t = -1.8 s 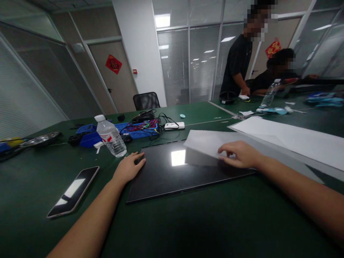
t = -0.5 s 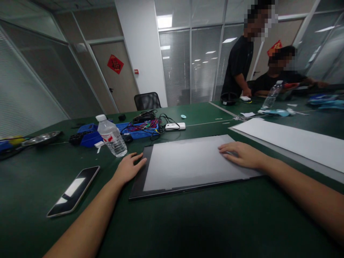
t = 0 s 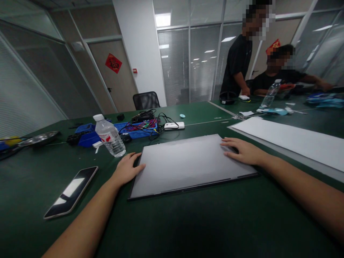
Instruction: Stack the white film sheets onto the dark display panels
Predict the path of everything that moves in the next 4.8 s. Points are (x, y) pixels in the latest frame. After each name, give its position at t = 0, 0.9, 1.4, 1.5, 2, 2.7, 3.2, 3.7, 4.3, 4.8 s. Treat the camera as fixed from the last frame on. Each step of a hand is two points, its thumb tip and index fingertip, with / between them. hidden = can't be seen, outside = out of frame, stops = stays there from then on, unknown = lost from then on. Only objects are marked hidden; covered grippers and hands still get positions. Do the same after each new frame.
opaque white film sheet: (296, 139) (260, 142) (241, 143) (235, 147) (222, 150) (205, 163) (191, 163) (187, 165) stops

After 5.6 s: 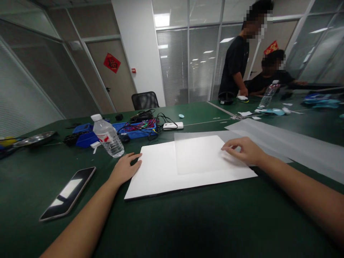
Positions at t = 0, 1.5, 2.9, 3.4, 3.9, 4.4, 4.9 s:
translucent white film sheet: (223, 150) (189, 161) (183, 166) (183, 166) (183, 166) (183, 166) hidden
translucent white film sheet: (298, 146) (298, 146) (294, 146) (292, 145) (231, 145) (218, 150) (201, 158)
right hand: (225, 148)/(223, 150) (225, 146)/(227, 145) (253, 141)/(259, 141) (255, 135)/(255, 138) (224, 156)/(220, 156) (241, 142)/(249, 140) (228, 145)/(234, 145)

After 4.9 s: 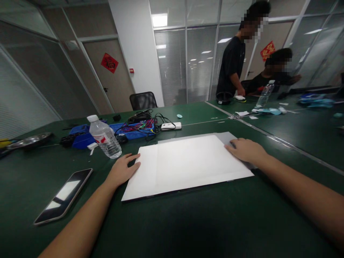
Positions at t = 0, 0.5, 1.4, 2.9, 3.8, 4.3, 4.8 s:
dark display panel: (182, 166) (182, 166) (182, 166) (182, 166) (186, 160) (186, 159) (185, 155)
translucent white film sheet: (199, 158) (185, 164) (183, 165) (183, 165) (186, 158) (186, 157) (185, 152)
left hand: (139, 162)/(139, 155) (139, 161)/(136, 155) (139, 161)/(136, 156) (140, 161)/(137, 156) (139, 161)/(136, 157) (132, 155)/(135, 154) (137, 163)/(139, 154)
right hand: (225, 145)/(231, 144) (217, 149)/(221, 146) (216, 149)/(219, 147) (218, 146)/(219, 142) (230, 140)/(230, 136) (230, 139)/(233, 138) (234, 137)/(230, 137)

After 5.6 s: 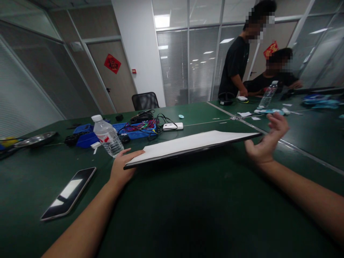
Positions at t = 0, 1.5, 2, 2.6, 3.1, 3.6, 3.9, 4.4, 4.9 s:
dark display panel: (188, 150) hidden (261, 133) (211, 162) (187, 167) stops
translucent white film sheet: (188, 143) hidden hidden (293, 145) stops
left hand: (139, 160)/(144, 154) (134, 155)/(127, 147) (133, 155)/(128, 148) (130, 152)/(129, 149) (146, 160)/(147, 154) (144, 160)/(146, 156) (144, 160)/(146, 156) (144, 160)/(146, 156) (148, 163)/(151, 156)

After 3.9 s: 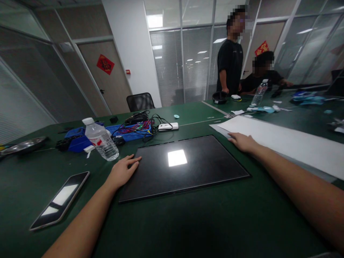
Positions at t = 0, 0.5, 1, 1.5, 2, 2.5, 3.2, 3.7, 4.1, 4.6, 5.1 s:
translucent white film sheet: hidden hidden hidden hidden (282, 141) (282, 141) (282, 141) (282, 141) (282, 141) (284, 145) (257, 148)
translucent white film sheet: (284, 140) (284, 140) (281, 143) (273, 145) (202, 156) (196, 158) (182, 166) (180, 166) stops
right hand: (229, 138)/(228, 134) (236, 140)/(234, 136) (237, 140)/(246, 134) (233, 137)/(233, 135) (206, 172)/(201, 169) (215, 150)/(213, 148) (207, 152)/(204, 147) (218, 144)/(217, 142) (232, 137)/(233, 133) (239, 138)/(244, 134) (223, 142)/(223, 143)

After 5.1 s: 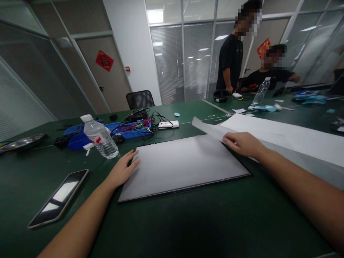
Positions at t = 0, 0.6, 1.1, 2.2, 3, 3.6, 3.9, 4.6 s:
opaque white film sheet: (293, 136) (293, 136) (293, 136) (293, 136) (286, 140) (237, 137) (205, 148) (189, 158)
translucent white film sheet: (261, 147) (204, 153) (187, 161) (179, 164) stops
right hand: (225, 140)/(224, 142) (221, 143)/(220, 142) (206, 154)/(205, 153) (211, 147)/(210, 149) (241, 136)/(247, 136) (222, 141)/(222, 141) (203, 168)/(204, 166) (212, 148)/(212, 148)

